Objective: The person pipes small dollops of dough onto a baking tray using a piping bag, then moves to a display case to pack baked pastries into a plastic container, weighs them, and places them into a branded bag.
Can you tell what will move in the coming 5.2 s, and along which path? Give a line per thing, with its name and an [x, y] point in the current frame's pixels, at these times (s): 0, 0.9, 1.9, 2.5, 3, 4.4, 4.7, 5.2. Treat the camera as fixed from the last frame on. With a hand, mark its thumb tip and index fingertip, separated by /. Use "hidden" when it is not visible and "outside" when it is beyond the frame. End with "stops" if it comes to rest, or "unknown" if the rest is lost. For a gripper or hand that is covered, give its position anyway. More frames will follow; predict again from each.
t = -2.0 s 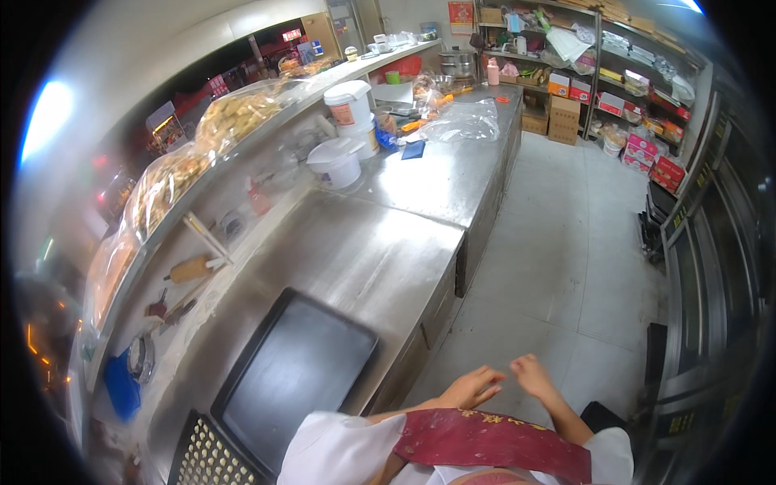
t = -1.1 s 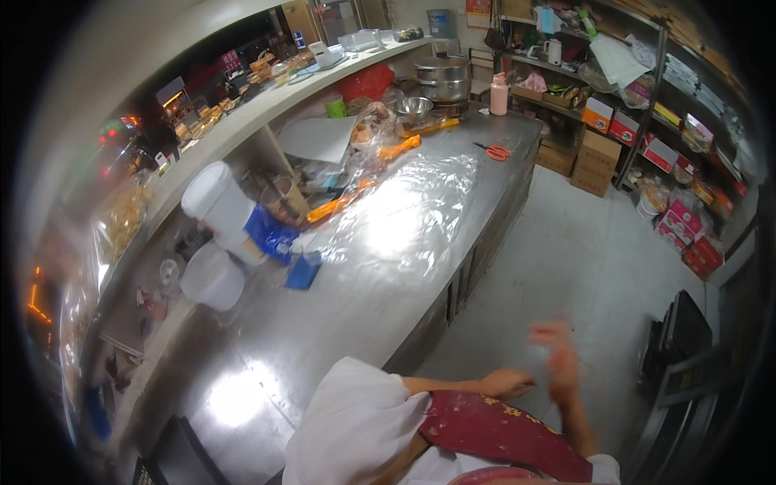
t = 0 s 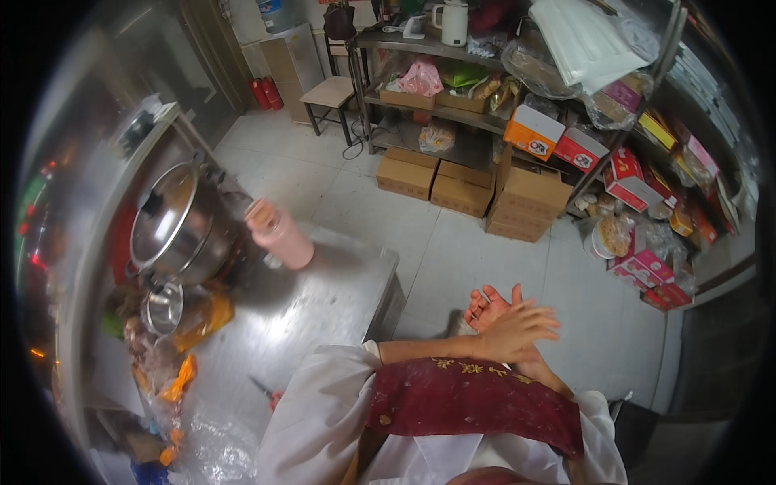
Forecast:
clear plastic box of cookies: hidden hidden hidden [129, 89] [115, 135] [103, 135] [92, 142] [83, 167]
left hand: [537, 357]/[551, 337] [354, 137]/[366, 135] [235, 153]/[241, 155] [154, 149]/[157, 152] [117, 159]/[117, 162] [95, 167]/[96, 165] [83, 176]/[83, 174] [80, 202]/[80, 201]
right hand: [513, 284]/[484, 292] [399, 142]/[399, 142] [224, 112]/[223, 116] [156, 88]/[149, 95] [187, 127]/[187, 131] [177, 146]/[177, 150] [174, 153]/[175, 158] [166, 165]/[168, 169]

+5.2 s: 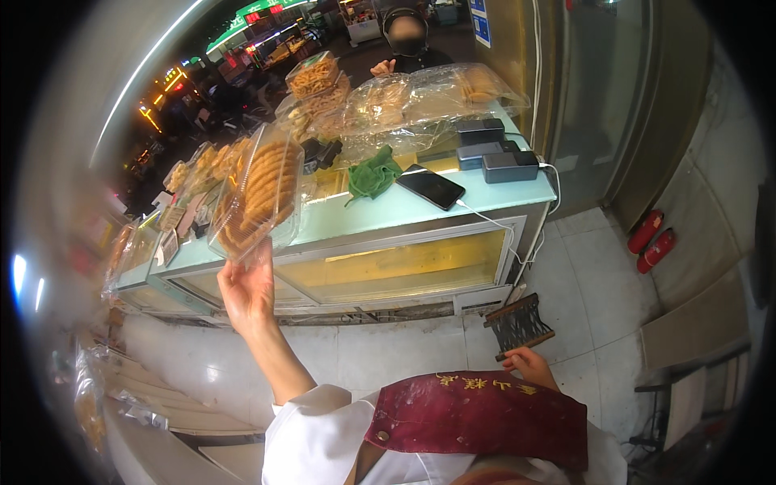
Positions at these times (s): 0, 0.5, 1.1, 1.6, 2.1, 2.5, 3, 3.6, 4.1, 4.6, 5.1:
clear plastic box of cookies: [259, 194] [261, 199] [280, 191] [304, 192] [333, 188] stops
left hand: [228, 258]/[236, 234] [247, 253]/[254, 235] [256, 248]/[264, 230] [274, 242]/[284, 230] [308, 225]/[312, 223] [299, 237]/[304, 239] [451, 344]/[459, 348] [461, 351]/[473, 347] [473, 267]/[484, 252] [356, 232]/[339, 206] [459, 350]/[471, 339]

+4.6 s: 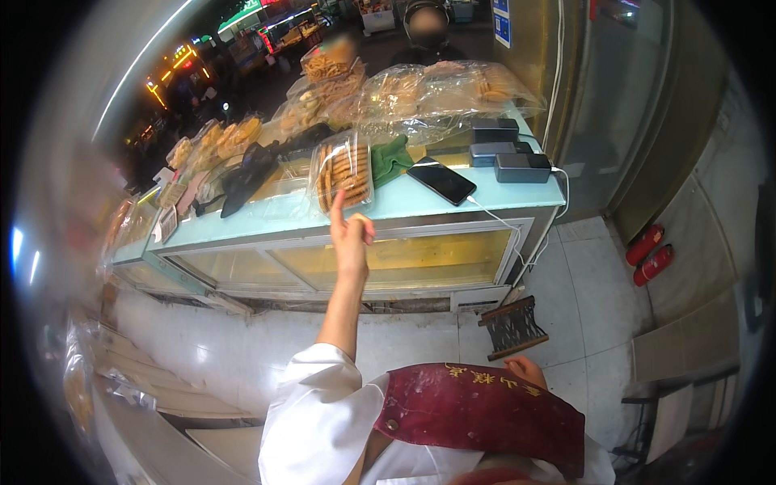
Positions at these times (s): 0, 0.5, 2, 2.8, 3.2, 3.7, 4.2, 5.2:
clear plastic box of cookies: [343, 173] [343, 173] [343, 173] [343, 173] [342, 175] [330, 194] [315, 322] [194, 339]
left hand: [363, 220]/[347, 192] [456, 347]/[468, 337] [506, 330]/[515, 342] [386, 272]/[401, 271] [324, 205]/[330, 209] [337, 227]/[339, 230] [324, 373]/[330, 362] [247, 383]/[251, 378]
right hand: [510, 363]/[505, 362] [501, 362]/[495, 362] [466, 347]/[464, 334] [530, 373]/[532, 375] [497, 365]/[495, 369] [435, 326]/[431, 332] [387, 277]/[355, 304] [242, 308]/[239, 327]

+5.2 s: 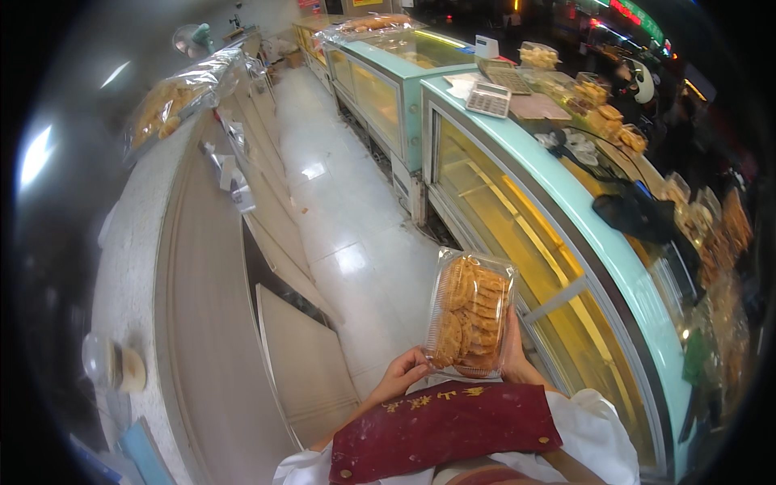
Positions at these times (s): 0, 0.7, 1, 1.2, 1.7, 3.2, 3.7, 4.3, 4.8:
clear plastic box of cookies: [470, 313] [414, 111] [396, 78] [397, 65] [422, 62] [429, 59] stops
left hand: [425, 369]/[430, 364] [373, 269]/[379, 275] [352, 219]/[358, 226] [345, 208]/[351, 214] [339, 206]/[345, 213] [553, 142]/[553, 140] [604, 236]/[592, 237] [493, 365]/[510, 376] [531, 453]/[515, 469]
right hand: [508, 300]/[475, 301] [454, 145]/[429, 142] [452, 104]/[427, 104] [452, 86]/[428, 85] [460, 76]/[452, 80] [433, 400]/[430, 393] [514, 353]/[527, 350] [509, 388]/[505, 394] [488, 455]/[482, 460]

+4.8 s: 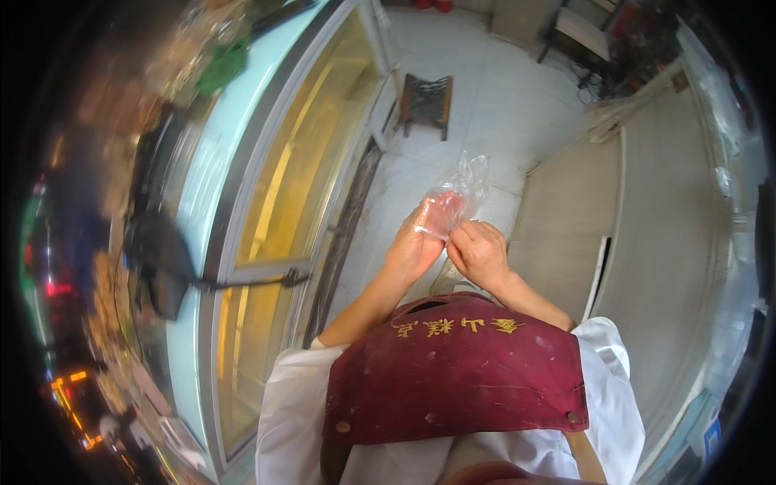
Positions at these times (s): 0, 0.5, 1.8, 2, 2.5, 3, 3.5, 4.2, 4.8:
clear hinged plastic container: hidden hidden [719, 122] [722, 116] [724, 120] hidden [551, 407] outside outside
left hand: [419, 199]/[448, 194] [538, 106]/[541, 97] [673, 77]/[691, 76] [676, 88]/[699, 87] [706, 95]/[722, 94] [697, 46]/[708, 49] [669, 236]/[626, 296] outside outside
right hand: [452, 240]/[461, 243] [521, 123]/[533, 127] [723, 95]/[727, 112] [726, 107]/[726, 118] [720, 110]/[732, 129] unknown

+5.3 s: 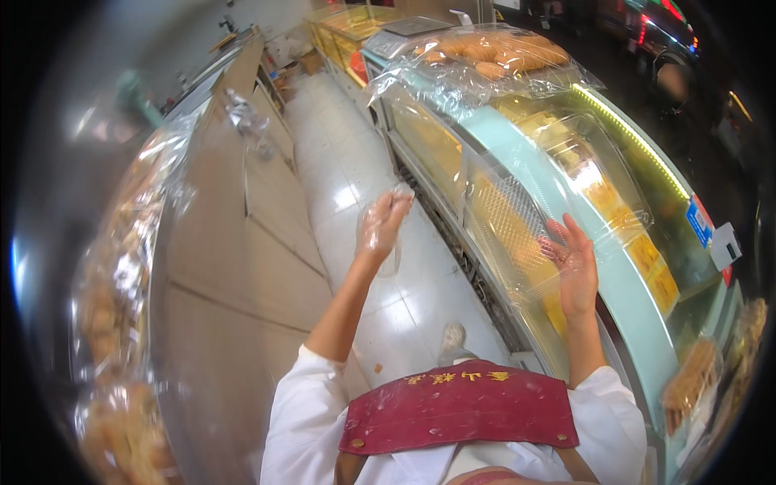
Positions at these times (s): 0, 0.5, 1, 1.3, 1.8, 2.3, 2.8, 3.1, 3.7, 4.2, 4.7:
clear hinged plastic container: [546, 200] [521, 137] [555, 155] [552, 157] [544, 154] [450, 156] [393, 157] [396, 169] [379, 194] [380, 189] [374, 196]
first pair of round golden pastries: [490, 70] [490, 70] [490, 70] [424, 42] [417, 29] [363, 112] [393, 183] [405, 182] [401, 202] stops
second pair of round golden pastries: hidden [426, 34] [426, 34] [426, 34] [426, 34] hidden hidden hidden [441, 44] [427, 52] [446, 58]
large clear plastic cover bag: [473, 73] [459, 83] [450, 111] [446, 104] [448, 112] [442, 94] [442, 94] [442, 94] [449, 104] [438, 101] [437, 110]
left hand: [400, 200]/[402, 200] [425, 80]/[422, 74] [437, 56]/[430, 56] [449, 71]/[444, 64] [437, 53]/[432, 57] [350, 130]/[348, 130] [399, 204]/[391, 165] [398, 205]/[396, 164] [438, 49]/[438, 44] [423, 65]/[424, 56] [451, 75]/[463, 60]
right hand: [587, 238]/[564, 216] [555, 162]/[538, 147] [562, 176]/[561, 167] [561, 177]/[560, 169] [553, 175]/[556, 168] [469, 187]/[468, 169] [419, 172]/[404, 173] [431, 186]/[407, 188] [420, 194]/[398, 195] stops

